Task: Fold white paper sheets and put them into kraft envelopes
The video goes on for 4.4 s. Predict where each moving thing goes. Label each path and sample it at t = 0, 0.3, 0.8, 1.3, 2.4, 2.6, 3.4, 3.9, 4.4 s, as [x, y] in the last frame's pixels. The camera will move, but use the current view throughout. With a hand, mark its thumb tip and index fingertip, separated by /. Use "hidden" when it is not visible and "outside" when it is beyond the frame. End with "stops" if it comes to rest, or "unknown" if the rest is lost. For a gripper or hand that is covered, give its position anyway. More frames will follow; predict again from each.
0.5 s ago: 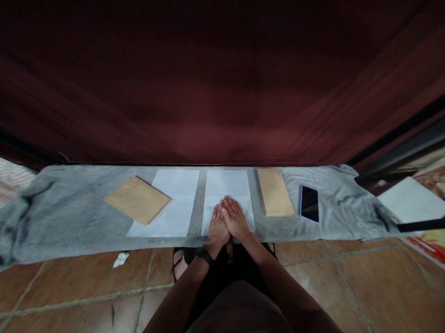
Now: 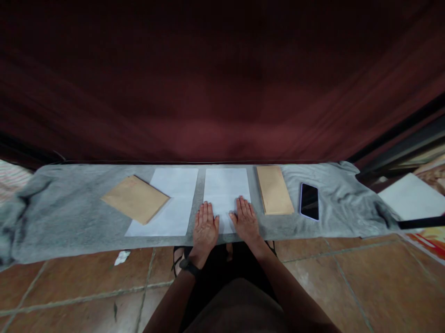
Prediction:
left hand: [216, 218]/[211, 204] [214, 220]/[205, 207] [225, 214]/[224, 198] [223, 190]/[222, 180] [225, 180]/[224, 172] [224, 180]/[222, 172] [219, 178]/[213, 170] [220, 183]/[217, 175] [224, 211]/[219, 197]
right hand: [232, 215]/[237, 200] [239, 220]/[246, 204] [235, 213]/[236, 199] [226, 189]/[228, 180] [227, 180]/[226, 173] [227, 179]/[228, 171] [233, 188]/[238, 179] [233, 201]/[240, 189] [233, 202]/[240, 190]

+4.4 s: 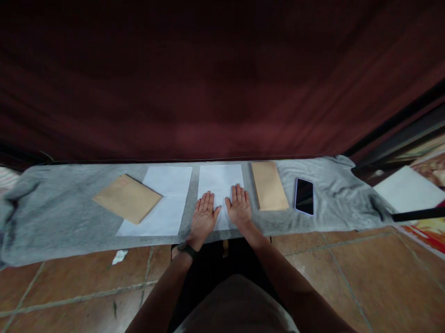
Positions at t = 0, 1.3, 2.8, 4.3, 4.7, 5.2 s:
left hand: [218, 209]/[213, 195] [210, 242]/[203, 223] [214, 208]/[205, 195] [218, 190]/[215, 178] [220, 178]/[218, 169] [214, 176]/[206, 168]
right hand: [227, 200]/[234, 187] [243, 235]/[248, 218] [233, 210]/[239, 196] [228, 187]/[232, 177] [222, 178]/[224, 170] [228, 174]/[236, 166]

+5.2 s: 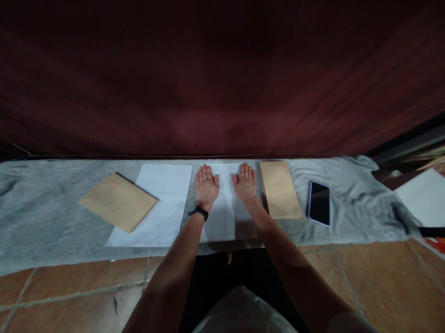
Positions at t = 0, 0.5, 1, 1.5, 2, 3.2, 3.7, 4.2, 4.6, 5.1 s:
left hand: [217, 176]/[208, 167] [217, 177]/[211, 167] [221, 177]/[211, 167] [214, 179]/[211, 169] [225, 237]/[231, 219] [225, 257]/[222, 237] [215, 250]/[217, 235] [207, 247]/[219, 234] [206, 252]/[219, 240] [203, 254]/[217, 239]
right hand: [234, 175]/[242, 165] [222, 180]/[221, 170] [234, 177]/[243, 167] [232, 216]/[239, 199] [229, 233]/[231, 214] [244, 256]/[242, 236] [250, 245]/[247, 229] [249, 242]/[246, 229] [250, 244]/[245, 232] [247, 248]/[240, 237]

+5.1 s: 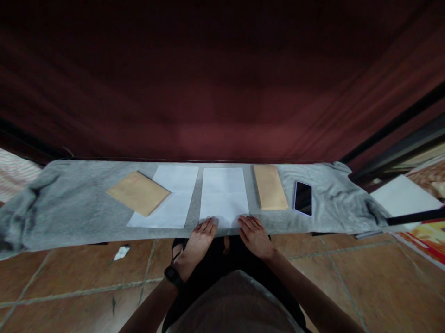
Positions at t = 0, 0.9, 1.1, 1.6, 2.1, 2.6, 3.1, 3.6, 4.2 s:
left hand: [206, 233]/[217, 224] [220, 198]/[212, 187] [218, 198]/[209, 187] [218, 199]/[214, 186] [218, 199]/[213, 186] [218, 199]/[214, 186] [218, 199]/[214, 186] [222, 195]/[214, 184] [222, 179]/[217, 170]
right hand: [242, 230]/[236, 222] [233, 202]/[238, 190] [232, 198]/[237, 188] [223, 187]/[226, 177] [235, 177]/[240, 170] [228, 180]/[230, 171] [233, 176]/[240, 169] [229, 196]/[231, 185] [228, 195]/[232, 184]

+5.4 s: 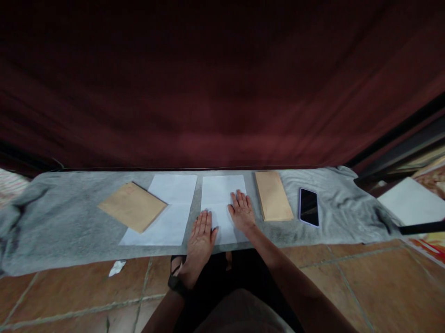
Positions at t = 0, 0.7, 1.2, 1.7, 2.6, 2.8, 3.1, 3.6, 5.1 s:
white paper sheet: [225, 207] [225, 207] [226, 207] [224, 213] [226, 224] [226, 223] [226, 224] [225, 221] [224, 212]
left hand: [217, 231]/[212, 215] [221, 245]/[220, 227] unknown
right hand: [230, 206]/[233, 194] [234, 242]/[237, 224] [243, 244]/[244, 226] [254, 245]/[241, 234] [255, 248]/[249, 245] [255, 240]/[250, 238] [254, 243]/[250, 240] [251, 229]/[249, 229] [245, 204]/[248, 207]

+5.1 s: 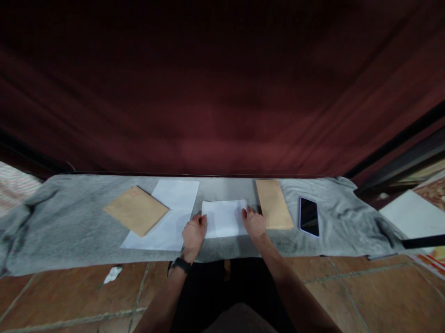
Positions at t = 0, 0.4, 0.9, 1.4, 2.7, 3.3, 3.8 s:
left hand: [204, 217]/[202, 221] [204, 217]/[202, 221] [205, 217]/[203, 219] [205, 217]/[202, 218] [215, 222]/[214, 214] [219, 224]/[213, 211] [216, 225]/[213, 212]
right hand: [245, 211]/[248, 214] [246, 212]/[250, 207] [220, 224]/[223, 211] [223, 223]/[224, 210] [233, 221]/[239, 208] [233, 221]/[239, 208] [217, 217]/[220, 205]

